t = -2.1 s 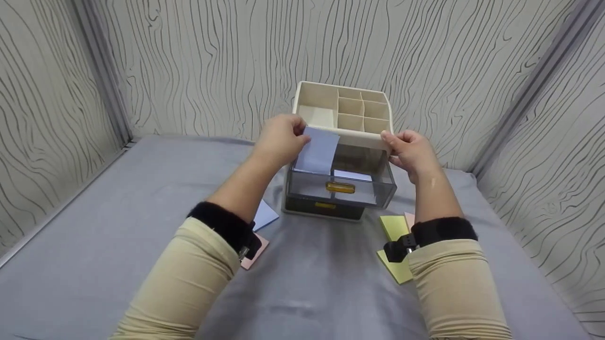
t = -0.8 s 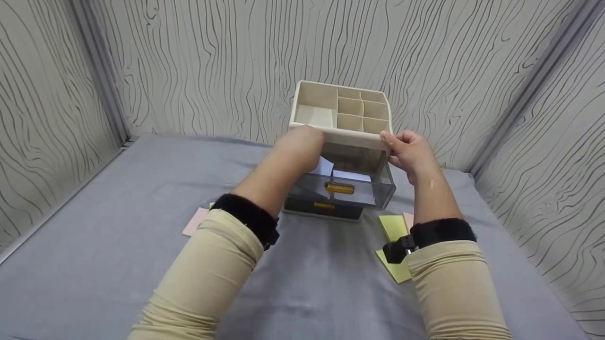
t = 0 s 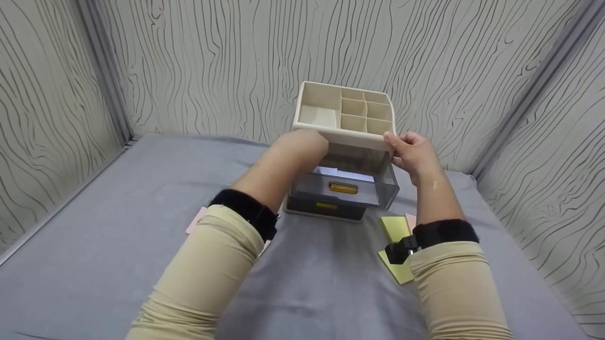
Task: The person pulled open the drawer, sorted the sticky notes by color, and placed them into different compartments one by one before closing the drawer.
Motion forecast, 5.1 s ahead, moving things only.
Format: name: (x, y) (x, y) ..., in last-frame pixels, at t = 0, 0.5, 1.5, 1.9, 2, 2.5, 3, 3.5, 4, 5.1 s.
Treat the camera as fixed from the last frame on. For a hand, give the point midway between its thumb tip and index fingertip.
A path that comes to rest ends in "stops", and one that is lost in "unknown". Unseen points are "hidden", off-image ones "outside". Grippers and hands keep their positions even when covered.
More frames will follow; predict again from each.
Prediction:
blue sticky note pad: (263, 214) (263, 214) (263, 214) (264, 214) (265, 214) (267, 214) (266, 214) (263, 209) (257, 197) (271, 135)
left hand: (322, 165) (314, 147) (263, 201) (268, 217) (268, 221) (269, 225) (266, 206) (263, 207) (259, 195) (266, 140)

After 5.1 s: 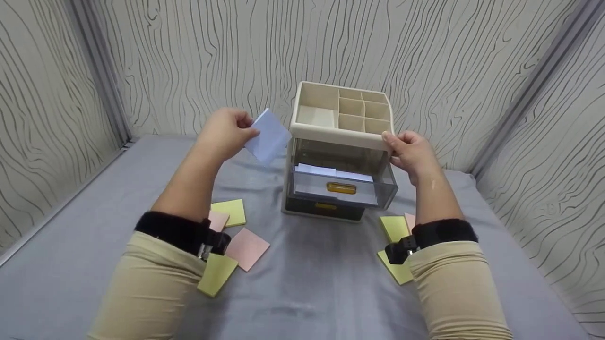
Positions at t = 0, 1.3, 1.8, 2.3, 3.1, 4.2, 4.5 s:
blue sticky note pad: (268, 136) (348, 156) (359, 170) (366, 173) (365, 175) stops
left hand: (264, 141) (348, 153) (357, 164) (365, 167) (365, 173) (364, 169) (367, 180)

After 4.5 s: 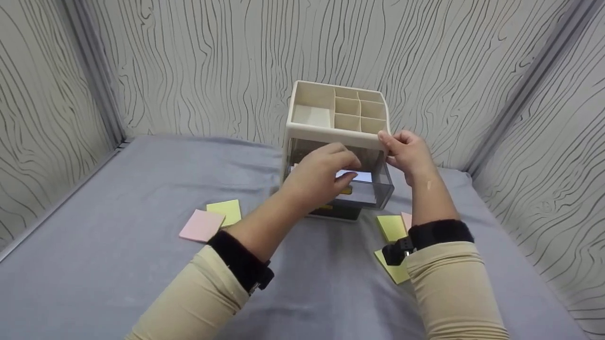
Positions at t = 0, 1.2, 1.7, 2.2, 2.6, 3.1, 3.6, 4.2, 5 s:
translucent gray divided drawer with gold handle: (344, 188) (344, 185) (343, 170) (338, 161) (336, 157) stops
left hand: (363, 180) (352, 191) (349, 176) (346, 173) (346, 166) (347, 161) (347, 178) (339, 190) (338, 195)

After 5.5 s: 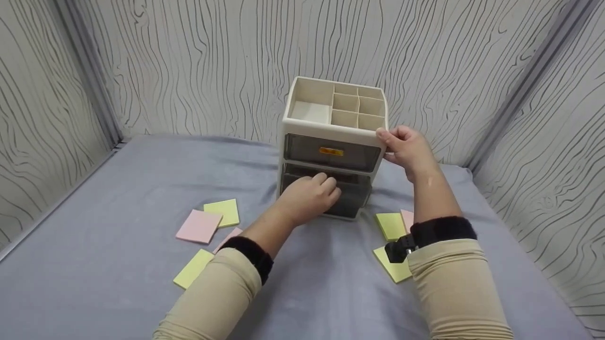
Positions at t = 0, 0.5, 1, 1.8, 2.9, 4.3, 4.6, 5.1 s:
translucent gray drawer with gold handle: (334, 193) (331, 204) (330, 213) (326, 217) stops
left hand: (337, 199) (339, 211) (336, 224) (333, 232) (289, 203) (214, 236) (213, 222) (206, 212)

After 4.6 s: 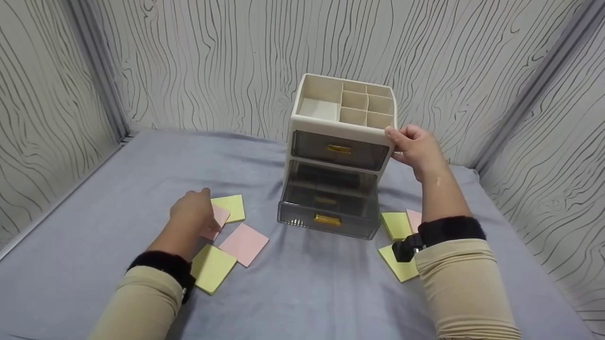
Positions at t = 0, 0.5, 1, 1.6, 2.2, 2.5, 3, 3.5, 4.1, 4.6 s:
pink sticky note pad: (216, 220) (216, 218) (226, 200) (264, 168) (310, 165) (321, 181) (317, 197) (313, 201) (311, 206) (310, 209)
left hand: (219, 218) (212, 207) (227, 195) (263, 174) (306, 164) (319, 181) (317, 200) (316, 198) (320, 200) (322, 206)

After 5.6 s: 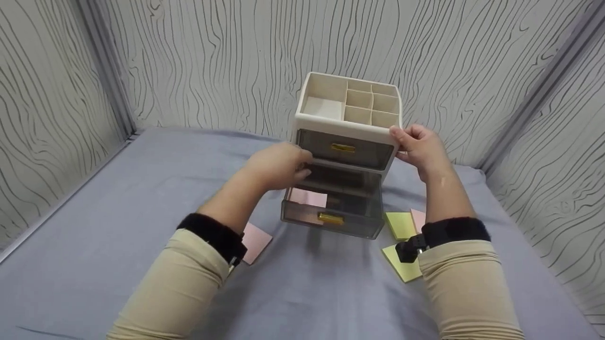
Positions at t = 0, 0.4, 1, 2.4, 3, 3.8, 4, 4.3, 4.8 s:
pink sticky note pad: (254, 243) (254, 243) (254, 243) (240, 242) (237, 225) (261, 175) (278, 172) (298, 175) (310, 193)
left hand: (314, 180) (280, 181) (266, 235) (258, 237) (254, 217) (274, 172) (289, 170) (309, 174) (324, 190)

